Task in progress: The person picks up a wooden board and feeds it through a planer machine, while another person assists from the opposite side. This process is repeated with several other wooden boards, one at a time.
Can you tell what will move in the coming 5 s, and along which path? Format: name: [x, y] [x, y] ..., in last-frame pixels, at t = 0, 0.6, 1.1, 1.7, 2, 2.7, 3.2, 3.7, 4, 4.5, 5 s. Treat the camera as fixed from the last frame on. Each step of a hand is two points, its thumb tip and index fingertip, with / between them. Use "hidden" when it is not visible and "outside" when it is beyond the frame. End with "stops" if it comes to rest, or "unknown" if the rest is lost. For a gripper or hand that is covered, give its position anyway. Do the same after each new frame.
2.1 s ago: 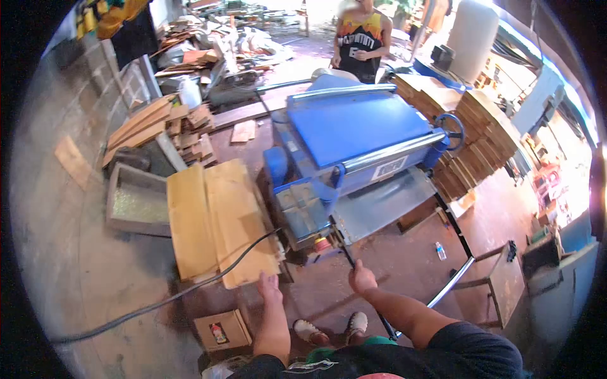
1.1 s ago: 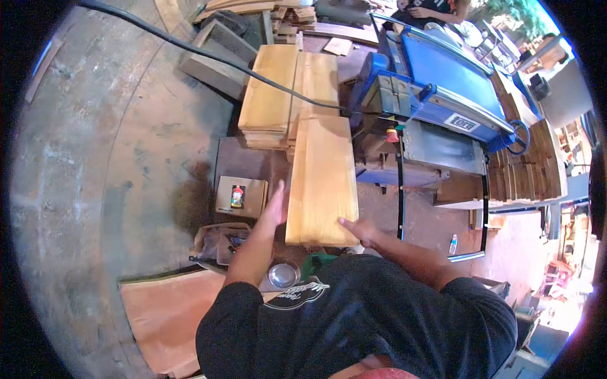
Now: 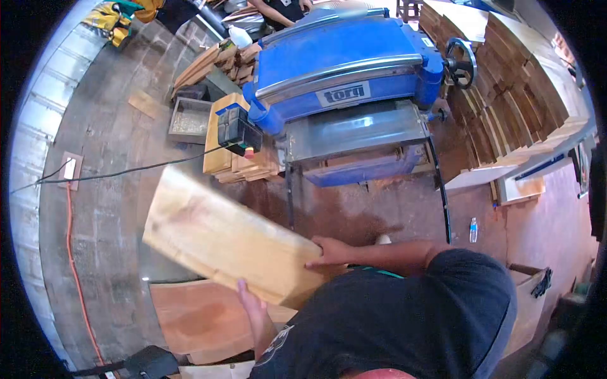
pale wooden board: [232, 242] [360, 196] [354, 169] [354, 159] [354, 153] [342, 130] stops
pale wooden board with small knots: [252, 163] [252, 163] [252, 163] [252, 163] [252, 163] [252, 163] [252, 163] [252, 163] [235, 135] [239, 161] [236, 189]
left hand: [241, 278]/[245, 270] [341, 217]/[342, 213] [341, 210]/[338, 213] [341, 186]/[333, 190] [340, 194]/[334, 197] [284, 238]/[285, 235] [244, 209]/[246, 209] [239, 170]/[234, 169] [240, 172]/[233, 171] [238, 199]/[240, 198] [234, 211]/[241, 216]
right hand: [310, 270]/[309, 251] [387, 232]/[391, 234] [379, 191]/[383, 197] [376, 169]/[380, 174] [383, 202]/[383, 206] [300, 227]/[303, 224] [269, 198]/[275, 194] [276, 195]/[276, 192] [275, 195]/[277, 192] [277, 196]/[278, 192] [274, 202]/[283, 190]

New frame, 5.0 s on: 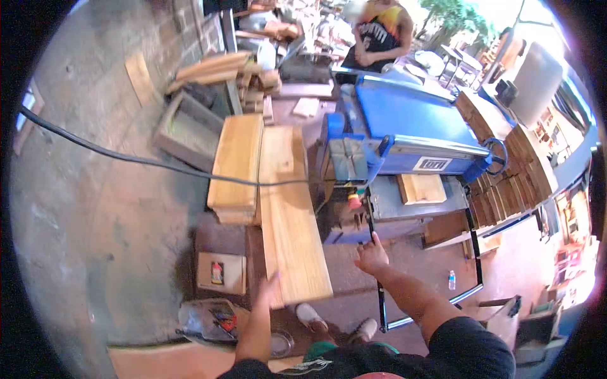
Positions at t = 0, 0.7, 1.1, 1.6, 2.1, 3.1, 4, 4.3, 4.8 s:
pale wooden board with small knots: [292, 242] [300, 314] [382, 344] [441, 269] [447, 249] [440, 220] [433, 212] [431, 210] [426, 191]
left hand: [279, 271]/[276, 275] [299, 348]/[309, 344] [318, 368]/[311, 348] [416, 259]/[405, 258] [432, 289]/[423, 291] [431, 253]/[419, 256] [407, 289]/[398, 286] [389, 302]/[375, 292] [380, 302]/[364, 295]
right hand: [353, 262]/[360, 249] [324, 325]/[331, 311] [407, 339]/[400, 316] [450, 294]/[448, 286] [459, 263]/[455, 264] [445, 270]/[448, 249] unknown

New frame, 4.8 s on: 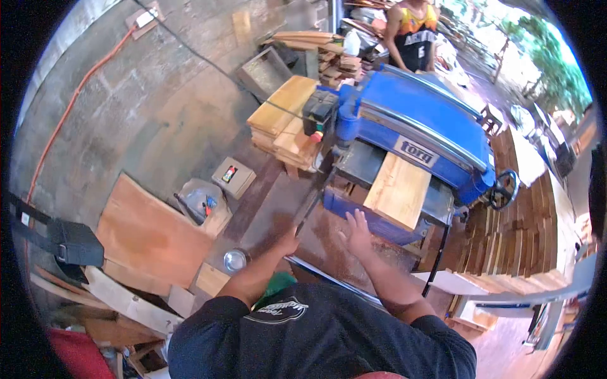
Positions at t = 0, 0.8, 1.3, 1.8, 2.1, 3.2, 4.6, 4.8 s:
yellowish wooden board: [281, 104] [281, 104] [283, 104] [264, 131] [254, 144] [227, 168] [391, 209] [394, 204]
left hand: [301, 237]/[296, 224] [258, 142]/[260, 144] [262, 124]/[262, 129] [240, 163]/[245, 165] [232, 175]/[237, 177] [196, 166]/[213, 165] [363, 233]/[359, 237] [366, 230]/[361, 236]
right hand: [342, 232]/[352, 212] [316, 187]/[331, 179] [317, 189]/[332, 183] [314, 188]/[333, 183] [258, 158]/[263, 160] [262, 237]/[276, 225] [402, 241]/[403, 248] [385, 243]/[401, 233]

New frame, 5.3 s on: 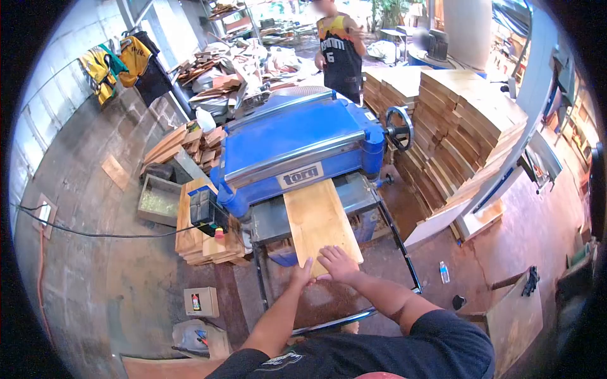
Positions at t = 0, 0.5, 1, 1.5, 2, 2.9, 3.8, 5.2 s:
yellowish wooden board: [321, 224] [319, 221] [316, 204] [316, 204] [316, 204] [316, 204] [316, 204] hidden
wooden board with dark knot and edge: [223, 243] [223, 243] [223, 243] [223, 243] [223, 243] [223, 243] [223, 218] [214, 307]
left hand: [310, 257]/[311, 262] [308, 261]/[297, 260] outside/[475, 375] outside/[472, 375] outside [119, 364]/[135, 367] [214, 250]/[212, 254] [200, 315]/[214, 312]
right hand: [320, 278]/[320, 256] [315, 266]/[317, 246] [288, 276]/[289, 263] [283, 285]/[285, 274] [275, 289]/[279, 280] [251, 285]/[257, 278] [251, 283]/[253, 277] [232, 325]/[239, 319]

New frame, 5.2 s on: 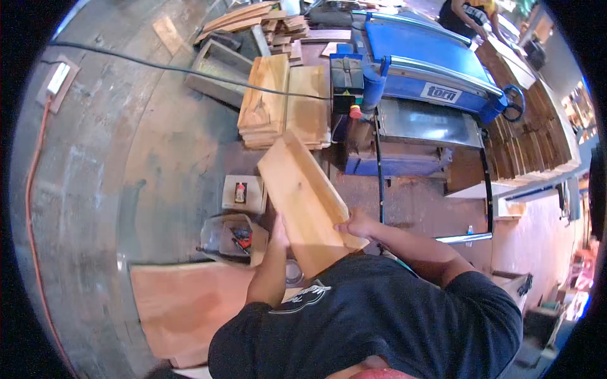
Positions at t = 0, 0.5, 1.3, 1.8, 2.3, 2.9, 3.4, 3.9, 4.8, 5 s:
wooden board with dark knot and edge: [305, 202] [358, 212] [441, 169] [436, 151] [429, 146] [433, 139] [430, 135] [430, 120] stops
left hand: [279, 210]/[296, 208] [338, 244]/[336, 238] [452, 221]/[447, 194] [453, 208]/[455, 177] [452, 196]/[454, 168] [450, 181]/[453, 161] [452, 172]/[452, 157] [384, 225]/[380, 221] [253, 140]/[248, 139] [243, 120]/[236, 122]
right hand: [338, 227]/[342, 221] [420, 254]/[416, 241] [460, 199]/[451, 205] [458, 174]/[451, 178] [453, 168]/[448, 171] [466, 233]/[469, 232] [468, 233]/[470, 234] [452, 214]/[452, 213] [377, 162]/[384, 160] [377, 162]/[383, 160]

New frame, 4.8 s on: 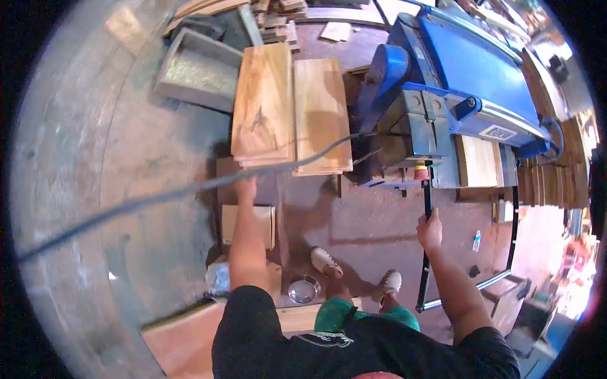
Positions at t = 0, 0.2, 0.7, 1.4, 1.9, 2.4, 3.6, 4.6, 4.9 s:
wooden board with dark cracked grain: [263, 101] [267, 103] [267, 105] [273, 128] [292, 205] [306, 250] [492, 263] [477, 247] [485, 233]
left hand: [256, 173]/[248, 170] [238, 144]/[228, 145] [242, 143]/[237, 147] [279, 180]/[277, 178] [299, 247]/[293, 240] [302, 289]/[311, 287] [485, 253]/[477, 238] [471, 256]/[462, 252] [472, 286]/[474, 272]
right hand: [423, 217]/[429, 212] [424, 217]/[430, 213] [424, 217]/[430, 214] [424, 215]/[430, 211] [423, 215]/[431, 207] [337, 277]/[346, 269] [504, 323]/[510, 309] [489, 272]/[486, 273] [492, 251]/[485, 257]

